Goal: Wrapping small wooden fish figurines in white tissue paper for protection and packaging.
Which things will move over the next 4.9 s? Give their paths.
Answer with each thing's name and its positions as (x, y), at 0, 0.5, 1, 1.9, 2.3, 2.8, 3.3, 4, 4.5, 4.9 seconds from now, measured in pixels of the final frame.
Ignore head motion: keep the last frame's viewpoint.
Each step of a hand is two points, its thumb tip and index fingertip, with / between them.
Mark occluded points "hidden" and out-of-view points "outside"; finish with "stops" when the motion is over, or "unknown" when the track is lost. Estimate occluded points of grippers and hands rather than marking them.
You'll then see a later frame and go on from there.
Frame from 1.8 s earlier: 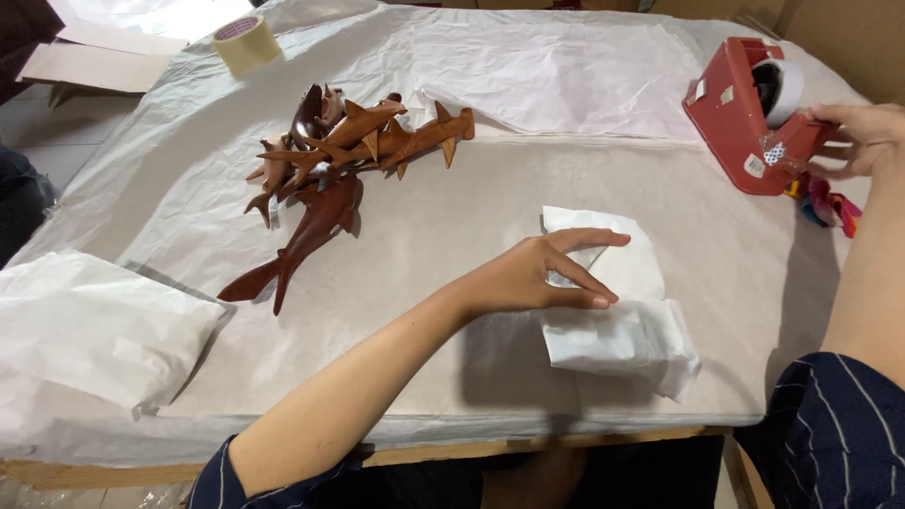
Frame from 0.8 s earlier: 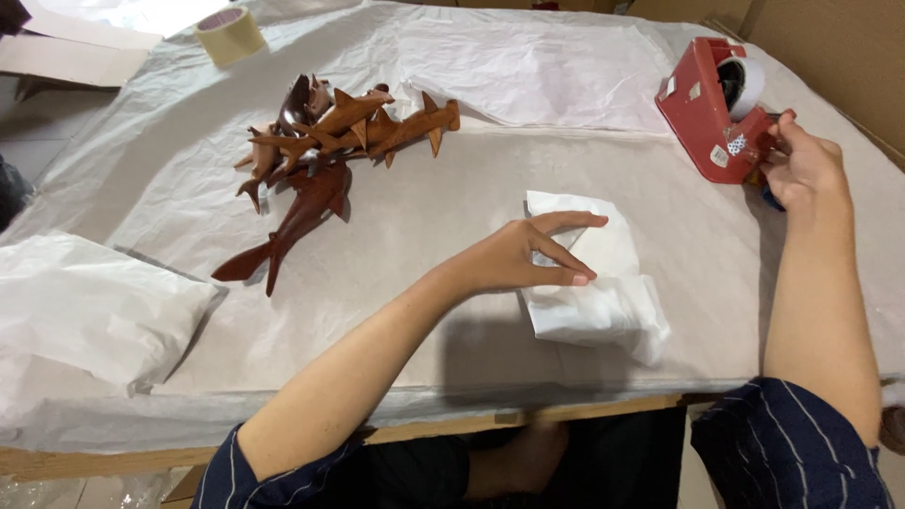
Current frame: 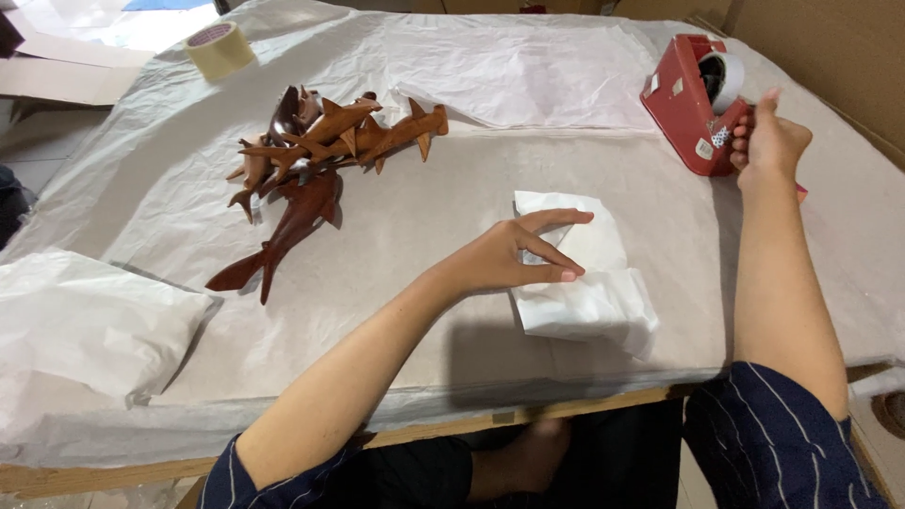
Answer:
white tissue-wrapped package: (583, 271) (583, 274) (581, 267) (574, 267) (578, 267) (577, 269) (577, 269) (577, 261) (563, 259) (547, 247)
left hand: (572, 279)/(585, 270) (571, 278)/(585, 272) (573, 266)/(588, 262) (572, 261)/(585, 208) (571, 258)/(586, 206) (569, 256)/(587, 208) (564, 257)/(590, 212) (554, 251)/(586, 207) (560, 240)/(581, 207) (518, 195)/(534, 173)
right hand: (772, 82)/(748, 120) (730, 137)/(748, 125) (682, 113)/(673, 120) (591, 237)/(595, 236) (583, 243)/(584, 247) (575, 244)/(578, 235) (568, 265)/(577, 252) (569, 275)/(590, 234) (579, 266)/(575, 230) (552, 318)/(543, 272)

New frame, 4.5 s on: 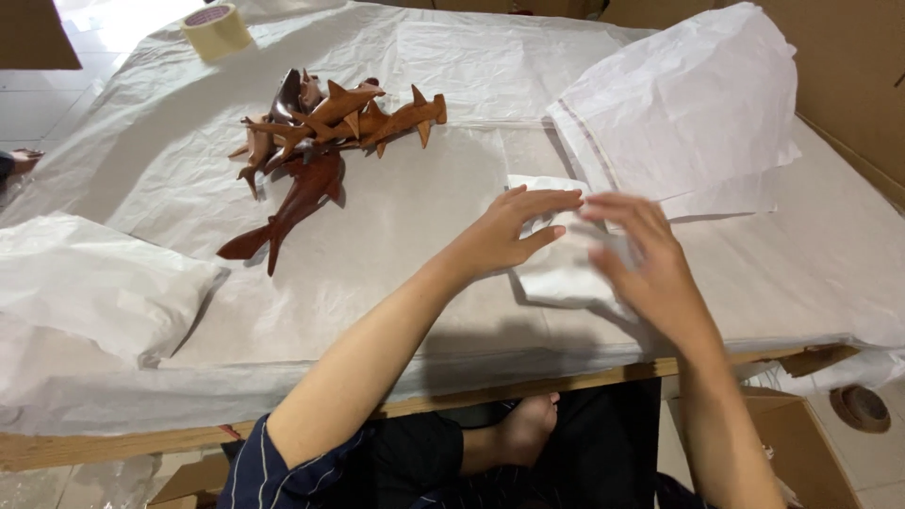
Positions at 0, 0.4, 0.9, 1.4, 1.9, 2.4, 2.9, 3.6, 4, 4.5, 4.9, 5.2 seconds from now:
white tissue-wrapped package: (566, 246) (554, 232) (578, 209) (568, 185) (500, 174) (210, 94) (139, 114) (157, 127) (189, 137) (171, 161) (172, 183) (183, 190)
left hand: (564, 228)/(584, 197) (526, 185)/(540, 166) (501, 177)/(504, 137) (502, 151)/(494, 140) (458, 159)/(436, 142) (7, 69)/outside outside (13, 95)/(15, 100) (56, 108)/(64, 120) (55, 133)/(45, 135) (91, 179)/(81, 171) (174, 161)/(152, 130)
right hand: (584, 250)/(581, 217) (556, 299)/(550, 255) (613, 260)/(627, 244) (656, 188)/(602, 182) (553, 199)/(538, 199) (431, 164)/(422, 173) (372, 196)/(367, 183) (228, 104)/(197, 111) (223, 134)/(213, 129) (196, 165)/(196, 154) (185, 184)/(199, 194) (188, 177)/(221, 189)

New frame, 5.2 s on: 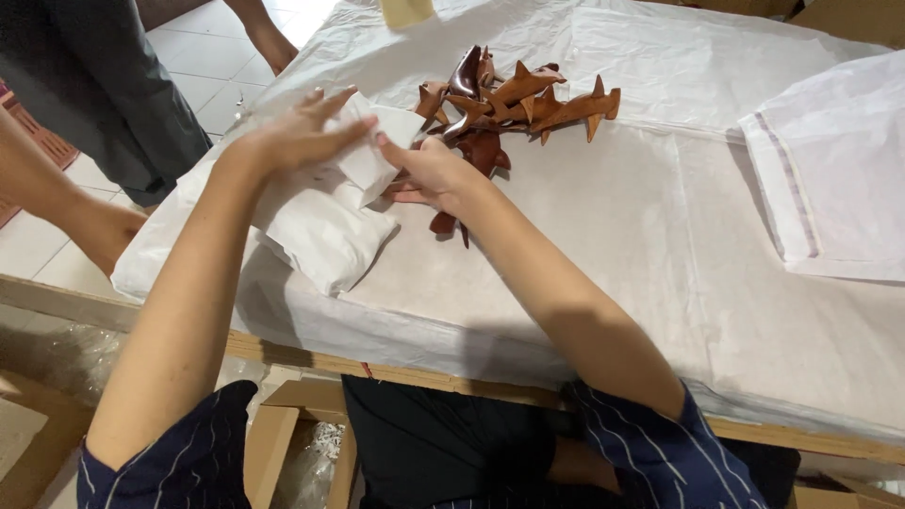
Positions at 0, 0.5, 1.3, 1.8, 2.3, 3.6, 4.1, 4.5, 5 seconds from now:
white tissue-wrapped package: (351, 146) (360, 148) (344, 175) (344, 158) stops
dark brown wooden shark: (481, 156) (481, 156) (481, 156) (481, 156) (837, 239) (785, 242) outside outside outside
light brown wooden hammerhead shark: (571, 110) (571, 110) (478, 147) (582, 188) (612, 202) (702, 271) outside outside outside
left hand: (376, 118)/(352, 86) (381, 132)/(356, 92) (434, 162)/(400, 108) (548, 183)/(561, 137) (583, 207)/(589, 172) (651, 271)/(658, 237) (633, 240)/(646, 190) (619, 228)/(640, 189) (628, 211)/(599, 130)
right hand: (374, 135)/(390, 151) (420, 163)/(398, 87) (477, 183)/(470, 179) (609, 235)/(596, 226) (693, 275)/(715, 191) (676, 320)/(692, 213) outside/(899, 278) outside outside

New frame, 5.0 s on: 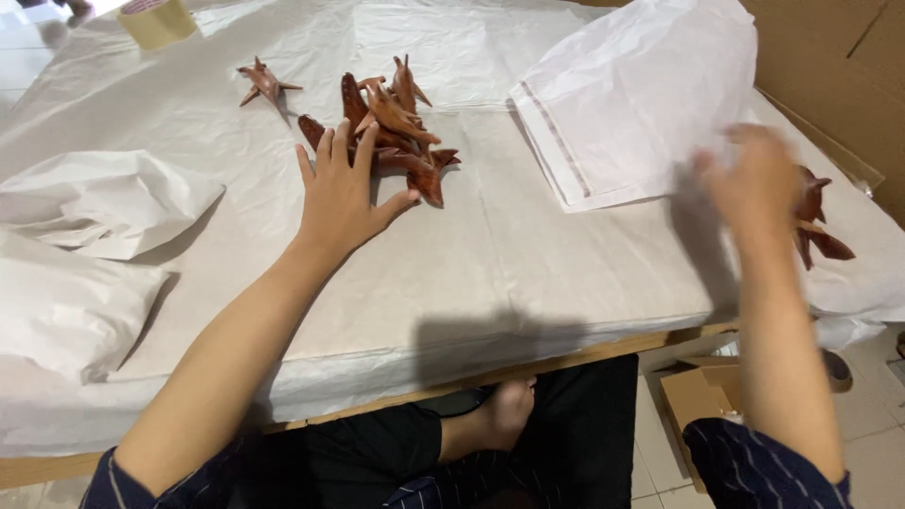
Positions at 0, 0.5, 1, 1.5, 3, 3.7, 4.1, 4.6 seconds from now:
light brown wooden hammerhead shark: (783, 193) (758, 198) (758, 198) (758, 198) hidden hidden hidden hidden
bunch of wooden fish figurines: (389, 134) (385, 141) (407, 176) (402, 180) (741, 214) (737, 218) (735, 213) (727, 212)
small light brown wooden shark: (266, 83) (266, 83) (266, 83) (266, 83) (266, 83) (266, 83) (250, 117) (346, 55)
white tissue paper sheet: (636, 102) (636, 102) (636, 102) (636, 102) (601, 109) (478, 69) stops
left hand: (420, 194)/(373, 122) (387, 193)/(323, 121) (405, 222)/(368, 126) (407, 227)/(371, 142) (666, 234)/(703, 147) (389, 65)/(354, 21) (295, 89)/(241, 71) (372, 31)/(356, 23)
right hand: (703, 151)/(723, 138) (392, 90)/(399, 91) (425, 199)/(419, 148) (401, 139)/(407, 138) (749, 191)/(761, 182) (768, 204)/(765, 191) (788, 200)/(769, 205) (797, 157)/(792, 176)

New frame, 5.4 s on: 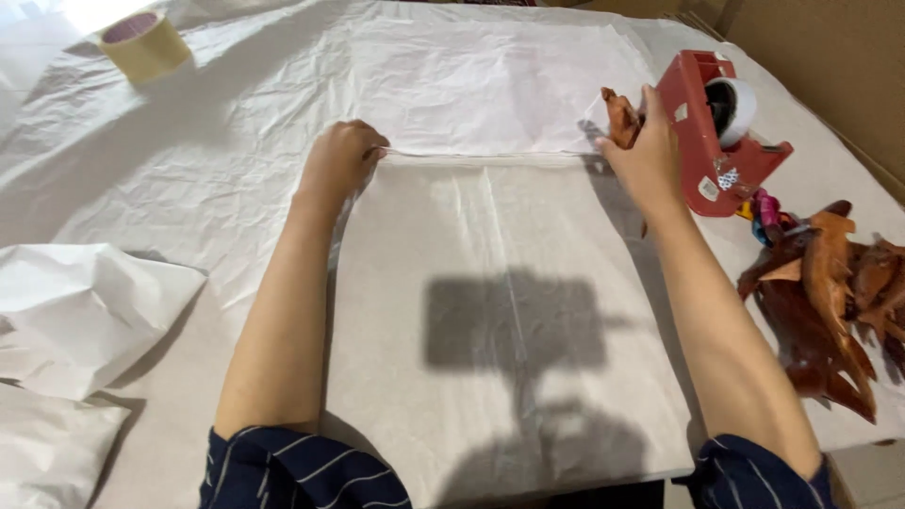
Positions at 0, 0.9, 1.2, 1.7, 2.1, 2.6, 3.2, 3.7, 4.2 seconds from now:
small light brown wooden shark: (624, 124) (624, 156) (691, 142) (717, 152) (723, 148) (728, 145) (711, 141) (661, 367) (587, 314)
white tissue paper sheet: (488, 88) (500, 84) (503, 84) (509, 83) (507, 81) (478, 96) (513, 130) (506, 342) (538, 340)
left hand: (387, 153)/(389, 147) (388, 117)/(394, 116) (383, 122)/(388, 119) (392, 97)/(396, 95) (382, 95)/(385, 95) (286, 75)/(290, 69) (360, 154)/(370, 138) (311, 446)/(313, 442) (456, 394)/(451, 336)
right hand: (598, 143)/(641, 87) (601, 163)/(627, 148) (676, 124)/(697, 137) (704, 135)/(754, 146) (719, 130)/(792, 131) (726, 127)/(789, 137) (704, 117)/(776, 86) (644, 328)/(629, 320) (539, 307)/(544, 287)

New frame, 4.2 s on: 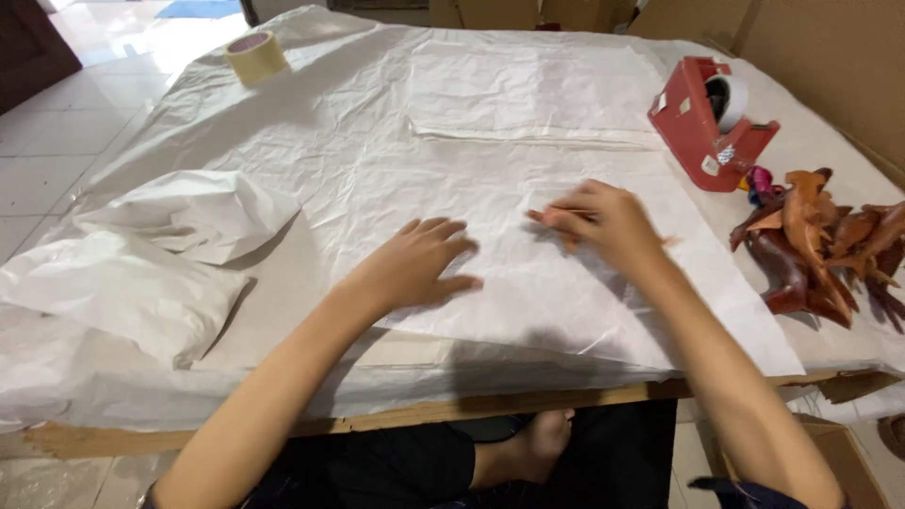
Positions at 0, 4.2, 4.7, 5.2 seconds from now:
small light brown wooden shark: (583, 226) (537, 228) (531, 228) (527, 239)
white tissue paper sheet: (544, 254) (544, 254) (544, 254) (523, 224)
left hand: (476, 284)/(474, 247) (507, 233)/(509, 210) (492, 245)/(506, 209) (486, 252)/(504, 228)

